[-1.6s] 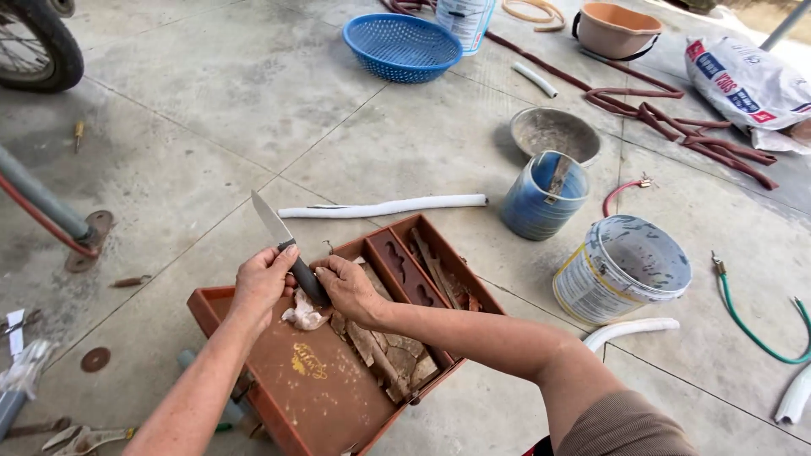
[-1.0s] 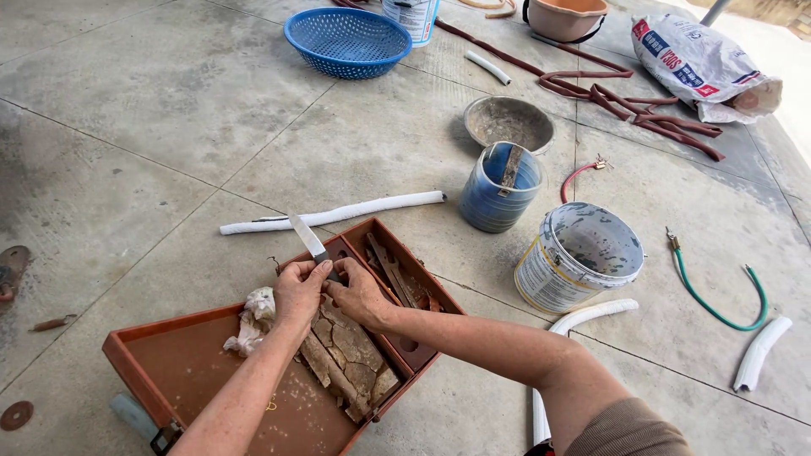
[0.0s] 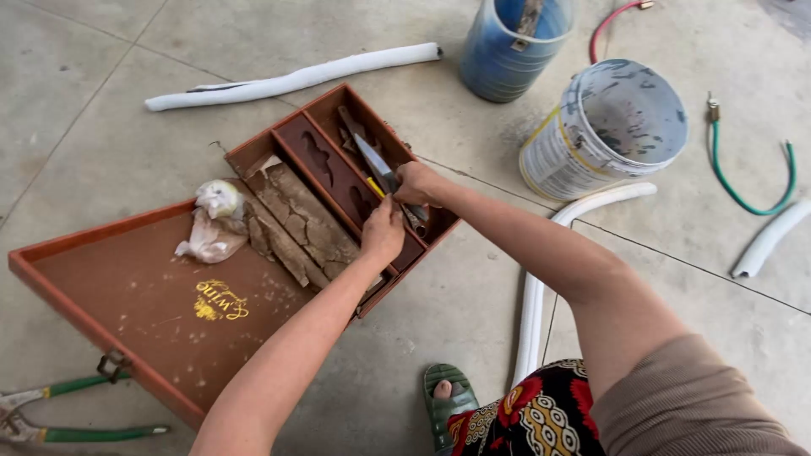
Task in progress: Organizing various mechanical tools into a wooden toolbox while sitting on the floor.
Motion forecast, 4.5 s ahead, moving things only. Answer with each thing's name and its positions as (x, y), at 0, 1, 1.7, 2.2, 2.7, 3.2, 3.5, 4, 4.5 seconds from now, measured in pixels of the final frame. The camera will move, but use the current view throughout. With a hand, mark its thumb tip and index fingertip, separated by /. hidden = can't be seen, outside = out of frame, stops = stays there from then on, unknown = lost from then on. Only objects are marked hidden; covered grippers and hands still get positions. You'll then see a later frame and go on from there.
knife with black handle: (385, 176) (390, 195) (386, 184) stops
white crumpled plastic bundle: (219, 199) (219, 199) (219, 199) (222, 186) (230, 185) (263, 159) stops
pinkish crumpled plastic bag: (210, 241) (210, 241) (210, 241) (210, 241) (210, 241) (210, 241) (210, 241) (231, 237) (205, 238)
left hand: (398, 212)/(391, 195) (405, 231)/(401, 216) (299, 191)/(305, 194) (236, 204)/(227, 175) (245, 200)/(221, 172) (273, 168)/(249, 143) (228, 187)/(229, 185) (244, 241)/(228, 214) (213, 231)/(219, 223)
right hand: (394, 199)/(403, 189) (392, 197)/(388, 186) (353, 222)/(343, 203) (363, 226)/(337, 215) (361, 229)/(337, 217) (355, 231)/(335, 218) stops

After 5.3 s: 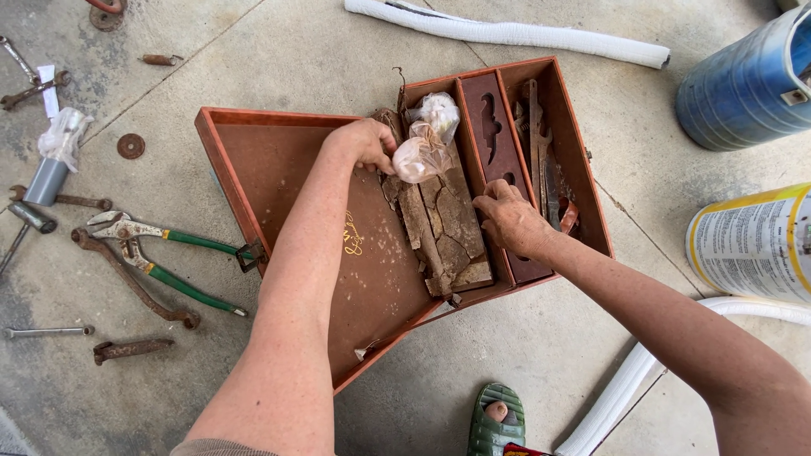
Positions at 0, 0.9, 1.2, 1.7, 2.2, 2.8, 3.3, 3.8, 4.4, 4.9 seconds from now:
pinkish crumpled plastic bag: (421, 158) (416, 159) (416, 159) (416, 159) (423, 143) (425, 167) (415, 166) (423, 148) (418, 147) (412, 175)
small brown wood scrap: (392, 187) (369, 159) (371, 175) stops
left hand: (388, 171)/(391, 157) (382, 145)/(383, 137) (378, 169)/(373, 155) (373, 146)/(366, 139) (434, 162)/(436, 170) (406, 161)/(422, 145) (238, 209)/(245, 167) (189, 232)/(193, 205) (183, 274)/(187, 243) (182, 290)/(187, 257)
right hand: (488, 226)/(475, 201) (487, 226)/(475, 200) (486, 226)/(474, 201) (485, 226)/(474, 200) (485, 226)/(474, 200) (484, 225)/(475, 200) (433, 208)/(440, 204) (412, 189)/(418, 186) (404, 188)/(411, 190) (450, 200)/(452, 207)

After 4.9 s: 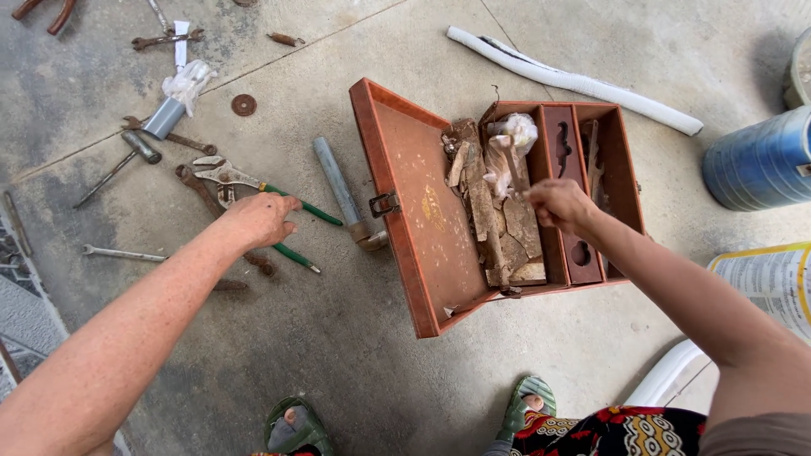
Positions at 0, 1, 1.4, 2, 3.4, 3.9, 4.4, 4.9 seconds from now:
gray pipe with elbow: (342, 195) (329, 204) (321, 182) (314, 184) (492, 186) (519, 208) stops
left hand: (294, 229)/(299, 204) (320, 235)/(328, 221) (351, 238)/(363, 214) (337, 199)/(327, 180) (487, 213)/(462, 162) (493, 265)/(482, 233) (487, 266)/(474, 237) (492, 262)/(480, 234)
right hand: (529, 194)/(529, 201) (361, 218)/(351, 202) (360, 245)/(348, 225) (379, 246)/(364, 224) (479, 222)/(478, 202) (513, 237)/(532, 205) (512, 248)/(527, 217) (515, 243)/(523, 203)

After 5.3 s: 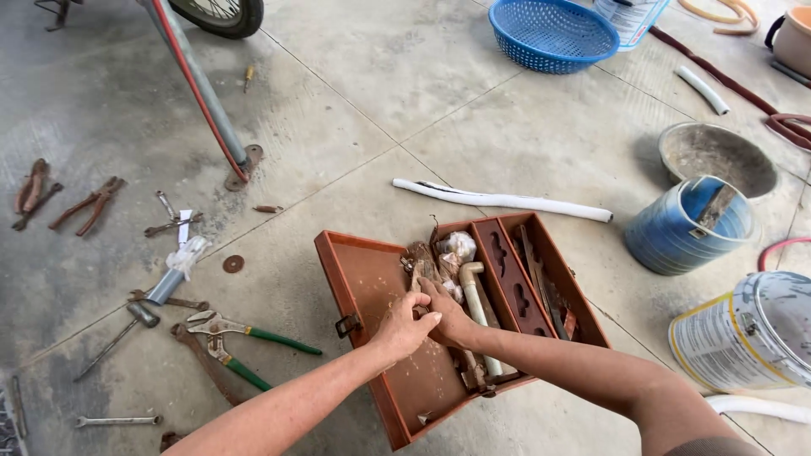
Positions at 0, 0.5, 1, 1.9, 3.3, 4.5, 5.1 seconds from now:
green-handled pliers: (237, 345) (237, 345) (237, 345) (237, 345) (243, 366) (220, 297) (272, 280)
left hand: (435, 316)/(425, 301) (365, 293)/(362, 293) (321, 321)/(319, 321) (308, 343)/(307, 338) (252, 358)/(257, 350) (240, 289)/(245, 294) (289, 274)/(291, 270)
right hand: (418, 321)/(418, 279) (364, 310)/(353, 271) (352, 327)/(339, 299) (331, 343)/(320, 330) (326, 366)/(323, 358) (311, 307)/(316, 284) (329, 289)/(318, 325)

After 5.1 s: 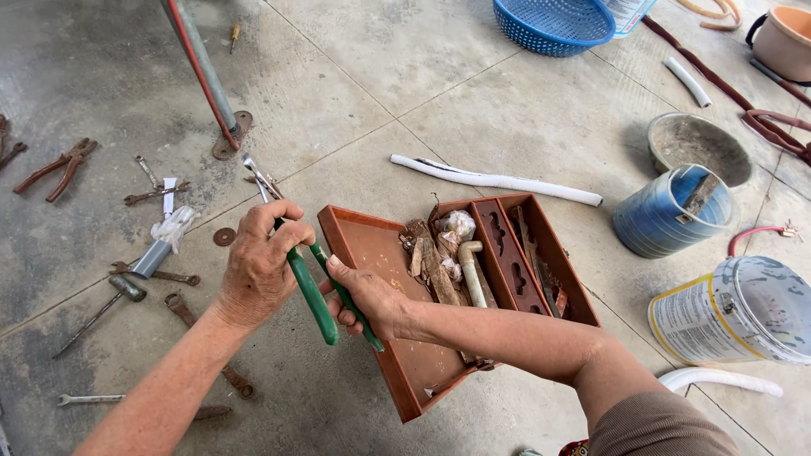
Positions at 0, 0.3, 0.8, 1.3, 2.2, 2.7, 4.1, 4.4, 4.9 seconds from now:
green-handled pliers: (294, 241) (345, 252) (424, 251) (496, 234) (520, 239) (515, 235) (532, 252) stops
left hand: (300, 239)/(305, 234) (342, 247)/(369, 226) (404, 249)/(434, 211) (472, 226)/(492, 198) (536, 267)/(520, 255) (529, 266)/(516, 260) (330, 272)/(327, 267) (263, 356)/(260, 356) (216, 407)/(220, 394)
right hand: (335, 257)/(322, 292) (372, 251)/(355, 297) (427, 263)/(419, 295) (487, 280)/(486, 275) (522, 273)/(532, 264) (518, 271)/(532, 246) (329, 272)/(315, 256) (322, 319)/(311, 303) (326, 318)/(320, 313)

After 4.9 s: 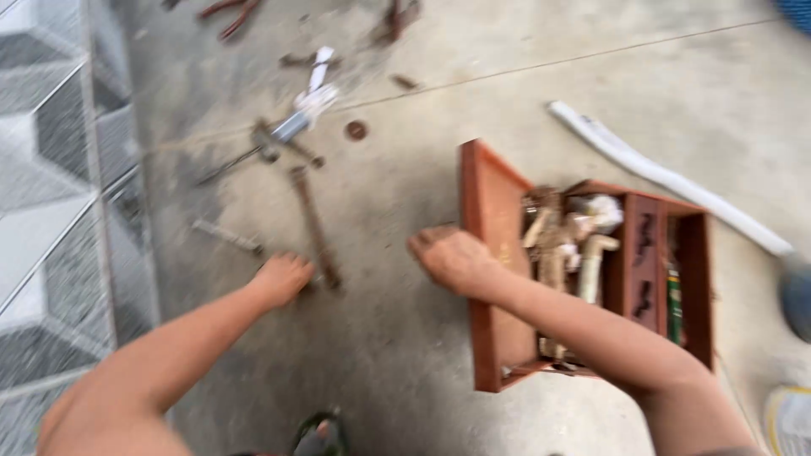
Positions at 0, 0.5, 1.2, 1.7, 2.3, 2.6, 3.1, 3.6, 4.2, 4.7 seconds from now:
short rusty chisel: (294, 279) (293, 267) (447, 203) (601, 249) (624, 297) (619, 303) (599, 307) (596, 322) stops
left hand: (297, 282)/(304, 272) (293, 280)/(291, 264) (432, 187)/(420, 183) (570, 235)/(554, 227) (592, 285)/(583, 274) (572, 297)/(565, 288) (564, 292)/(556, 285) (566, 288)/(559, 282) (558, 279)/(557, 271) (510, 224)/(507, 215)
right hand: (426, 257)/(421, 249) (410, 261)/(408, 252) (437, 221)/(439, 204) (551, 259)/(554, 242) (592, 293)/(603, 279) (588, 305)/(600, 301) (587, 312)/(591, 317) (551, 275)/(568, 282) (559, 267)/(556, 261) (514, 210)/(504, 187)

